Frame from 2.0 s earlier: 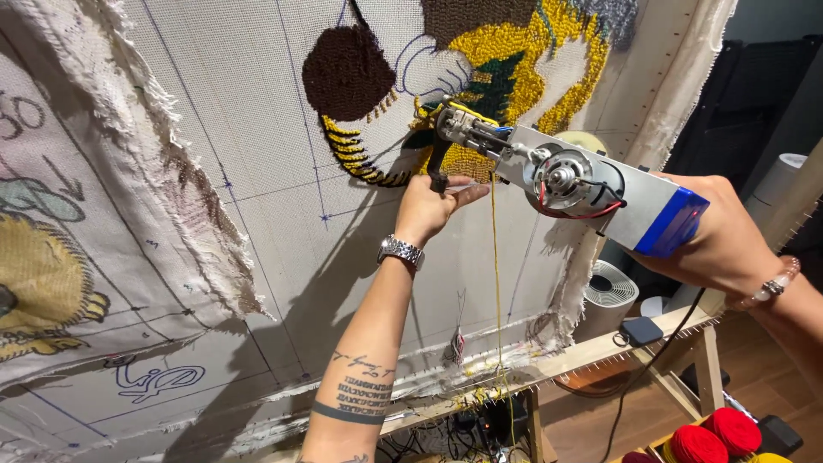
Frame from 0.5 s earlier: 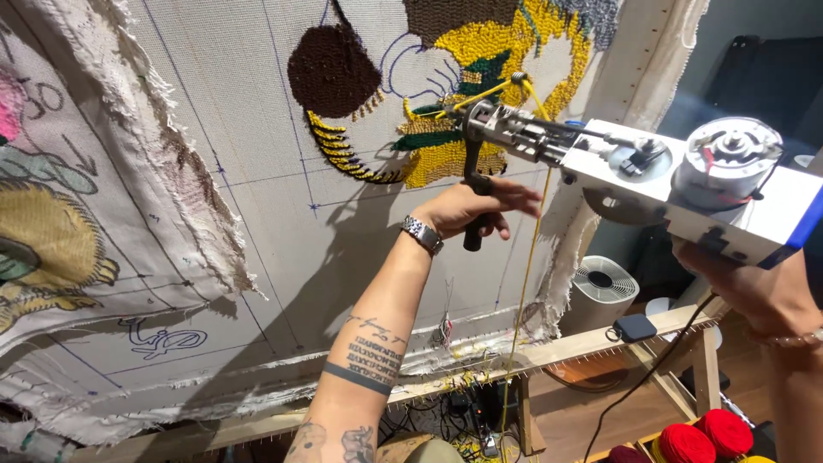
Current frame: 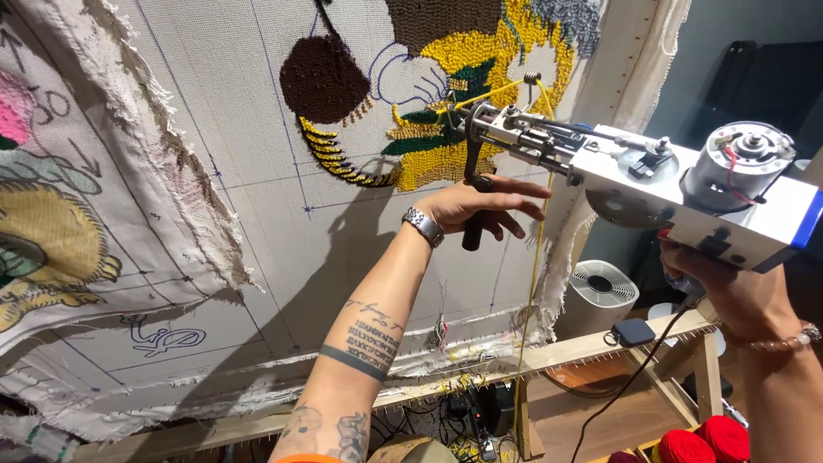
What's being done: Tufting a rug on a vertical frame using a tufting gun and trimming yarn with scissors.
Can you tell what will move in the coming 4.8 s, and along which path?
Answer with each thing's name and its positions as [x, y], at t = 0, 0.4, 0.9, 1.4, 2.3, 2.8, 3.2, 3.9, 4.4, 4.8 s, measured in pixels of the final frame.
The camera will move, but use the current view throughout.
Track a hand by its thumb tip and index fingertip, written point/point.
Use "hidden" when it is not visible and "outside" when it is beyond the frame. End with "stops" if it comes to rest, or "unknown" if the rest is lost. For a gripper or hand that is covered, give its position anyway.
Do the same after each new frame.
silver and blue tufting gun: [649, 184] [623, 200] [560, 250] [525, 367] outside outside outside outside hidden hidden
small metal scissors: hidden hidden hidden hidden [380, 394] [380, 394] [387, 385] [394, 370] [424, 283] [476, 175]
left hand: [519, 203]/[547, 195] [512, 217]/[531, 202] [482, 258]/[497, 255] [478, 371]/[472, 371] outside outside [382, 390]/[381, 391] [381, 383]/[384, 378] [428, 279]/[414, 249] [425, 153]/[416, 150]
right hand: [666, 256]/[680, 245] [645, 255]/[646, 259] [627, 289]/[605, 291] [589, 414]/[583, 381] outside outside [541, 420]/[524, 406] [438, 355]/[439, 349] [439, 270]/[424, 263] [460, 156]/[447, 143]

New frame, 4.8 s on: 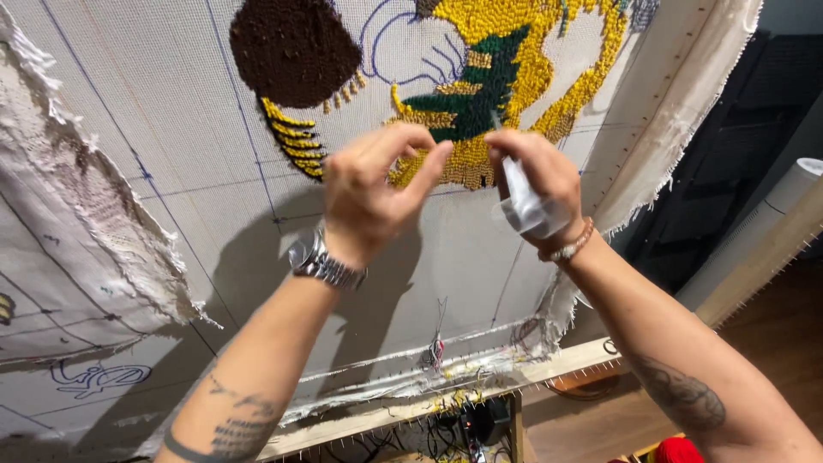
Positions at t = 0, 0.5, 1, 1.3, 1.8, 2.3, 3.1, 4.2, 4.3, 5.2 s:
small metal scissors: [518, 186] [474, 129] [458, 132] [462, 128] [452, 127] [455, 123] [463, 113] [450, 120] [456, 117] [459, 113]
left hand: [451, 155]/[436, 149] [412, 109]/[401, 73] [400, 109]/[397, 83] [391, 112]/[395, 82] stops
right hand: [499, 159]/[480, 140] [440, 119]/[433, 103] [417, 113]/[411, 102] [422, 110]/[414, 99] [410, 110]/[405, 100] [412, 105]/[406, 96] [422, 103]/[415, 94] [412, 105]/[404, 96] [415, 104]/[407, 96] [420, 103]/[413, 94]

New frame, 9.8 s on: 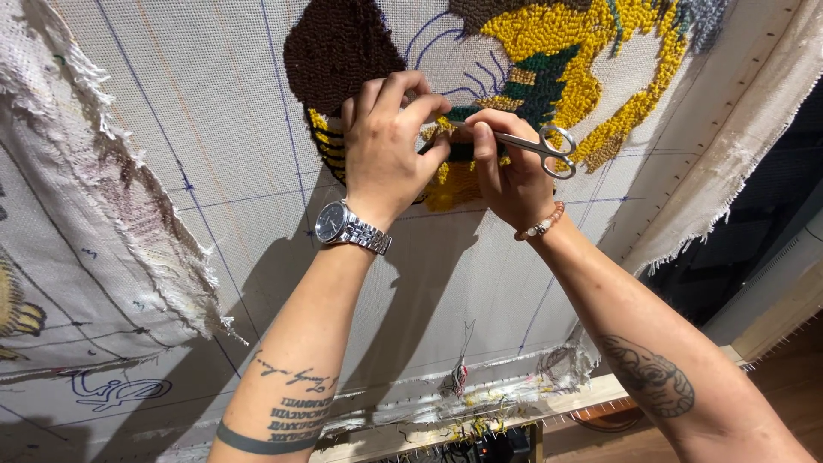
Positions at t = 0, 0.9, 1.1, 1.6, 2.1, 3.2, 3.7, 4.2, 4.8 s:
small metal scissors: [522, 144] [641, 209] [663, 212] [652, 196] [633, 130] [493, 256] [423, 396] [370, 444] [372, 453]
left hand: [441, 136]/[445, 109] [461, 132]/[452, 132] [461, 131]/[458, 136] [482, 165]/[471, 165] [517, 133]/[511, 135] [479, 259]/[468, 239] [400, 395]/[398, 390] [354, 448]/[353, 446] outside
right hand: [479, 129]/[470, 120] [603, 204]/[575, 226] [618, 207]/[589, 232] [609, 195]/[573, 216] [590, 148]/[573, 162] [510, 272]/[514, 276] [494, 394]/[496, 375] outside/[560, 460] outside

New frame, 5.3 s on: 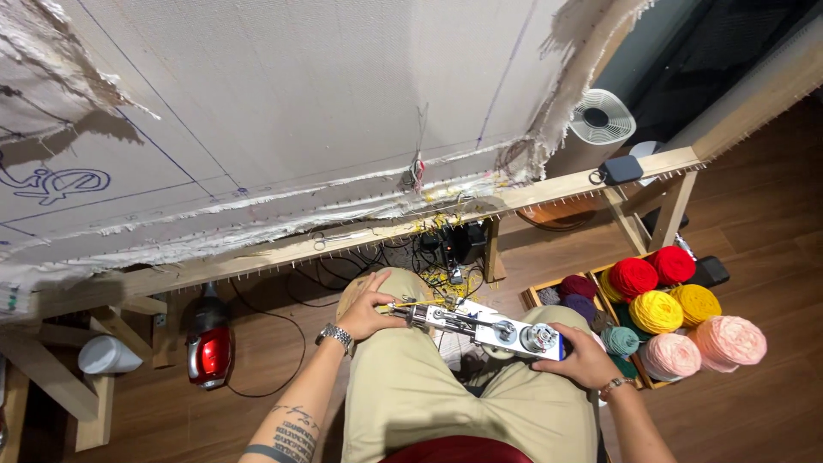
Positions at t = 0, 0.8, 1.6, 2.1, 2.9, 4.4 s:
silver and blue tufting gun: [482, 329] [527, 222] [596, 155] [597, 163] [602, 157] [589, 165]
left hand: [406, 325]/[407, 300] [423, 209]/[423, 210] [410, 112]/[402, 97] [407, 114]/[409, 115] [448, 181]/[451, 138] [510, 186]/[510, 193]
right hand: [534, 368]/[542, 329] [602, 273]/[605, 229] [617, 209]/[622, 212] [618, 216]/[622, 216] [626, 210]/[622, 216] [618, 214]/[610, 195]

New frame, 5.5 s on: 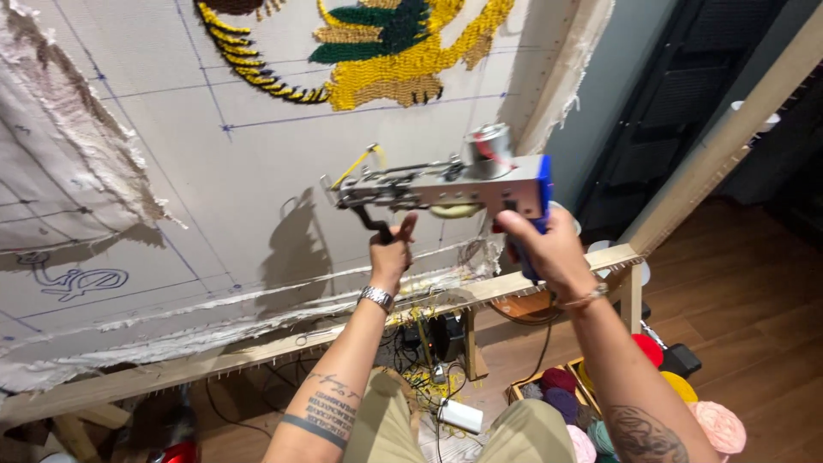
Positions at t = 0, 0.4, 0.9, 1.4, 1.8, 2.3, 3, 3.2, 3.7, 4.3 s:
silver and blue tufting gun: [457, 188] [442, 194] [476, 179] [482, 180] [519, 119] [509, 75] [477, 69] [451, 80] [439, 73] [456, 58]
left hand: [414, 218]/[413, 241] [391, 214]/[388, 241] [411, 196]/[395, 199] [424, 195]/[410, 196] [439, 138]/[429, 142] [436, 96]/[419, 115] [422, 88]/[408, 109] [408, 89]/[396, 95] [389, 85]/[383, 87] [384, 76]/[387, 80]
right hand: [496, 211]/[509, 242] [486, 226]/[496, 246] [500, 234]/[513, 253] [502, 243]/[509, 250] [531, 197]/[520, 190] [520, 163]/[502, 151] [480, 151]/[471, 140] [446, 152]/[454, 165] [426, 147]/[419, 149] [444, 133]/[432, 125]

